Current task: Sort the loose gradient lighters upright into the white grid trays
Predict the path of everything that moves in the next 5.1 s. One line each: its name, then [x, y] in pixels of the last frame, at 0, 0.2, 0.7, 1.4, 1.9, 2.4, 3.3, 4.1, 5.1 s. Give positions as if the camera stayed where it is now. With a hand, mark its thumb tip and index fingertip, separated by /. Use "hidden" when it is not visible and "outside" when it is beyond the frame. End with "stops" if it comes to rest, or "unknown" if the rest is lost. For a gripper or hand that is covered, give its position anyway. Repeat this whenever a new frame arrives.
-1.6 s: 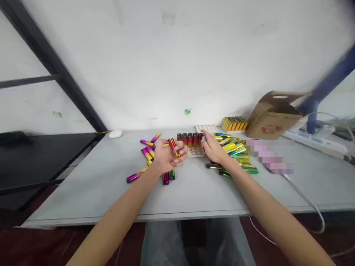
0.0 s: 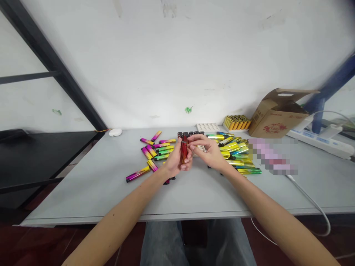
left hand: [181, 137]/[187, 157] [179, 136]/[186, 156] [181, 137]/[187, 155] [197, 151]/[187, 158] [199, 153]/[186, 158] [193, 160]/[183, 163] [198, 153]/[188, 159] [180, 136]/[183, 151] [181, 140]/[183, 149]
right hand: [191, 147]/[188, 148] [189, 147]/[187, 149] [189, 146]/[188, 152] [188, 149]/[185, 153] [188, 150]/[185, 155] [186, 152]/[181, 154] [189, 152]/[184, 153] [210, 133]/[206, 130] [213, 134]/[208, 128]

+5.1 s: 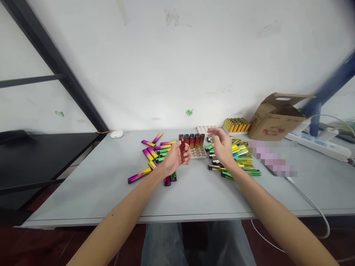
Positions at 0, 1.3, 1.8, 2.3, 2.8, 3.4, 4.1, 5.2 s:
red-gold gradient lighter: [182, 151] [190, 148] [204, 141] stops
magenta-yellow gradient lighter: [169, 143] [169, 143] [169, 143] [169, 143] [169, 143] [169, 143] [169, 143] [162, 140]
left hand: [183, 142]/[184, 151] [198, 153]/[199, 153] [191, 146]/[192, 147] [188, 145]/[189, 149] [165, 135]/[168, 136] [175, 142]/[177, 143] [156, 139]/[159, 134] [162, 128]/[162, 129]
right hand: [213, 136]/[208, 131] [194, 148]/[192, 141] [206, 140]/[206, 135] [206, 141]/[205, 137] [205, 141]/[206, 130] [201, 159]/[202, 143] [199, 156]/[203, 146] [204, 141]/[206, 128]

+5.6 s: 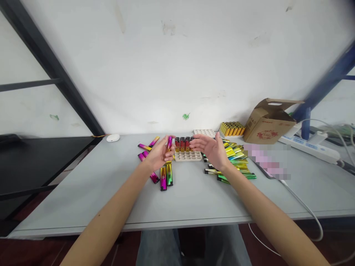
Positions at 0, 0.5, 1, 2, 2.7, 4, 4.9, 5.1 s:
magenta-yellow gradient lighter: [169, 145] [171, 146] [171, 150] [173, 152] [173, 151] [182, 151] [177, 149] [176, 149]
left hand: [169, 137]/[175, 139] [170, 137]/[177, 145] [171, 140]/[172, 151] [174, 146]/[174, 151] [173, 145]/[177, 149] [189, 157]/[192, 154] [158, 147]/[158, 139] [158, 147]/[158, 143]
right hand: [218, 131]/[195, 137] [217, 131]/[193, 138] [212, 131]/[193, 139] [211, 132]/[195, 139] [211, 132]/[196, 138] [187, 153]/[187, 147] [183, 149]/[181, 146] [183, 149]/[180, 142]

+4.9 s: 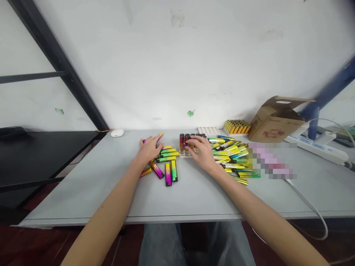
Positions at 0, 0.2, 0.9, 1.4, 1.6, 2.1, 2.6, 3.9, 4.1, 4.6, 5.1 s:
magenta-yellow gradient lighter: [159, 137] [159, 137] [162, 141] [167, 139] [169, 134] [168, 134] [173, 141] [177, 145] [177, 144] [182, 145] [185, 147]
left hand: [162, 143]/[162, 135] [162, 143]/[162, 139] [164, 143]/[162, 140] [163, 141]/[164, 129] [169, 135]/[164, 125] [165, 124]/[171, 127] [170, 129]/[173, 140] [177, 140]/[178, 146] [177, 140]/[176, 147] [178, 138]/[184, 142] [186, 139]/[191, 143]
right hand: [188, 146]/[186, 143] [188, 146]/[185, 139] [188, 151]/[186, 138] [196, 146]/[196, 134] [197, 145]/[196, 134] [198, 143]/[195, 136] [199, 142]/[196, 136] [200, 142]/[199, 132] stops

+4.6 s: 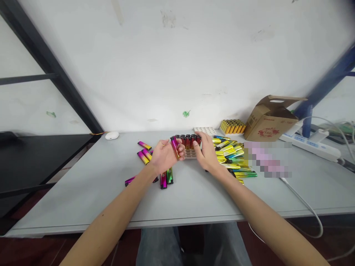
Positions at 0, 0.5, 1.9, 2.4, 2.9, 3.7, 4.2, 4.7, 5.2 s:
magenta-yellow gradient lighter: [175, 147] [179, 149] [189, 143] [185, 146] stops
magenta-yellow gradient lighter: [145, 145] [145, 145] [145, 145] [145, 145] [145, 145] [145, 143] [155, 140] [162, 142] [163, 142]
left hand: [172, 140]/[178, 143] [180, 141]/[185, 145] [170, 139]/[173, 140] [151, 139]/[154, 138] [139, 139]/[142, 138] [149, 142]/[144, 133] [160, 136]/[158, 133] [165, 134]/[169, 136] [166, 135]/[169, 141]
right hand: [195, 142]/[194, 133] [196, 142]/[193, 134] [193, 142]/[192, 137] [188, 147]/[185, 144] [189, 146]/[186, 143] [189, 148]/[187, 140] [192, 146]/[191, 133] [189, 150]/[185, 141] [189, 151]/[185, 140]

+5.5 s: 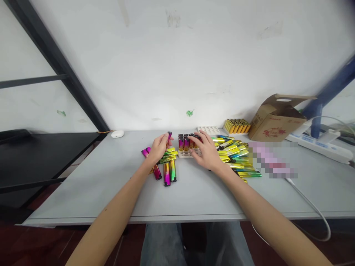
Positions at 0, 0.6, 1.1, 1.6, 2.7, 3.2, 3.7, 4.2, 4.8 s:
magenta-yellow gradient lighter: [169, 140] [173, 144] [179, 150] [179, 150] [180, 151] [182, 149] [186, 148] [186, 150] [189, 147]
left hand: [169, 134]/[173, 141] [171, 135]/[174, 146] [179, 144]/[180, 151] [180, 143]/[182, 150] [181, 144]/[182, 150] [182, 140]/[187, 146] [196, 151]/[198, 155] [193, 153]/[192, 157] [196, 154]/[194, 152]
right hand: [193, 150]/[189, 138] [195, 145]/[192, 135] [198, 143]/[194, 135] [199, 143]/[194, 135] [199, 142]/[194, 135] [200, 143]/[195, 137] [195, 145]/[191, 141] [191, 148]/[188, 140] [193, 144]/[193, 138]

